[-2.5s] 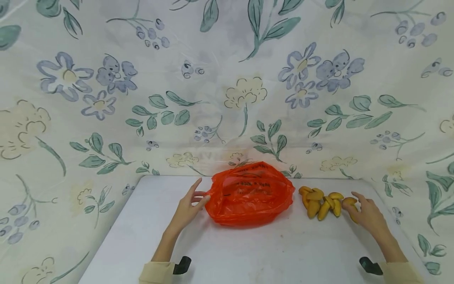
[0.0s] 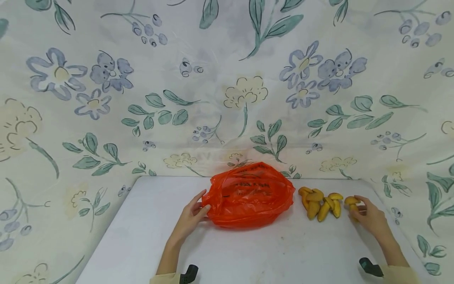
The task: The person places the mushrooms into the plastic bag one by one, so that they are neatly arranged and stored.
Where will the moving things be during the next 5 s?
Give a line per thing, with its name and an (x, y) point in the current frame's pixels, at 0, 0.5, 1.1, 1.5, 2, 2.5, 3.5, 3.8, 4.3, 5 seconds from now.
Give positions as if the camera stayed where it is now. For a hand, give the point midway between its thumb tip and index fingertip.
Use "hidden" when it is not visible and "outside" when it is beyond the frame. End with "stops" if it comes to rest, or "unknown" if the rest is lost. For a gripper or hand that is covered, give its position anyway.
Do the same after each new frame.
yellow mushroom: (352, 205) (349, 204) (349, 197) (346, 195) (343, 192) (340, 190) (318, 182) (311, 181) (300, 178) (289, 174)
right hand: (340, 203) (336, 201) (336, 195) (332, 192) (328, 189) (326, 187) (304, 178) (297, 176) (286, 174) (276, 171)

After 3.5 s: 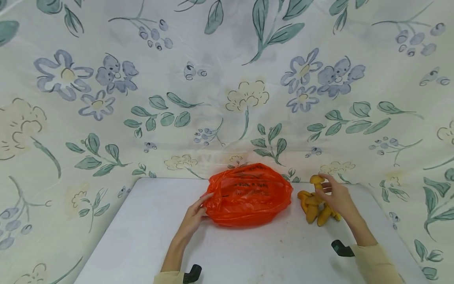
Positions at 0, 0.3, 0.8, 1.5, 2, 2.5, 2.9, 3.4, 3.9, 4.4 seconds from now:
yellow mushroom: (318, 185) (311, 184) (300, 181) (289, 176) (281, 175) (271, 178) (262, 179) (254, 185) (245, 188) (236, 194)
left hand: (199, 200) (200, 201) (201, 201) (205, 204) stops
right hand: (304, 181) (297, 180) (286, 177) (276, 173) (268, 171) (258, 174) (249, 175) (240, 180) (232, 183) (224, 188)

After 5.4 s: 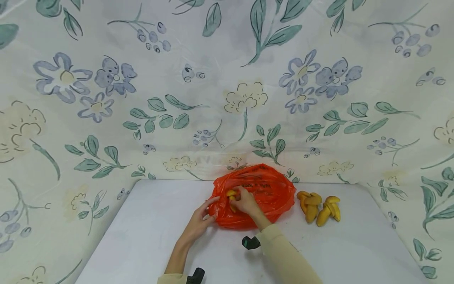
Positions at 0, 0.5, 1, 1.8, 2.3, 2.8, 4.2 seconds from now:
right hand: (220, 194) (221, 194) (221, 195) (220, 195) (221, 192) (224, 188) (246, 184)

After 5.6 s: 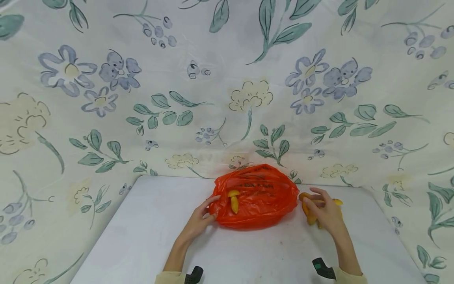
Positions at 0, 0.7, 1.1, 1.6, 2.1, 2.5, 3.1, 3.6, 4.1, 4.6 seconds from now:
right hand: (294, 193) (306, 205) (315, 207) (320, 211) (324, 211) (329, 213) (328, 213) (328, 211) (330, 210) (332, 202)

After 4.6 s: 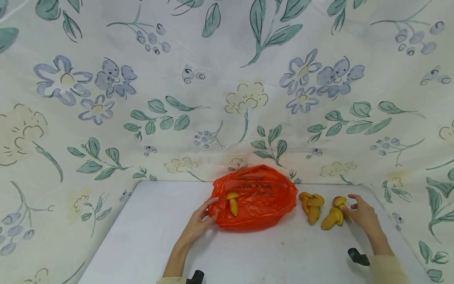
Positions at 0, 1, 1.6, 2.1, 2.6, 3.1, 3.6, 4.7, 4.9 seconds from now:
yellow mushroom: (343, 206) (342, 206) (343, 206) (348, 204) (349, 201) (340, 197) (334, 195) (326, 191) (323, 190)
right hand: (333, 201) (328, 201) (329, 201) (333, 197) (334, 194) (324, 190) (318, 189) (309, 185) (307, 183)

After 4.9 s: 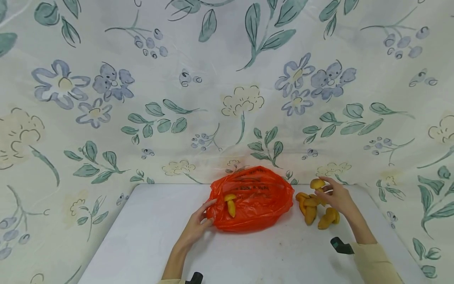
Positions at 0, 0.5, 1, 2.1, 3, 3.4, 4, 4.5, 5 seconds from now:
yellow mushroom: (319, 189) (309, 187) (300, 186) (281, 184) (268, 186) (261, 189) (255, 192) (250, 195) (246, 198)
right hand: (303, 183) (294, 180) (285, 180) (267, 177) (255, 180) (247, 183) (242, 185) (237, 189) (233, 192)

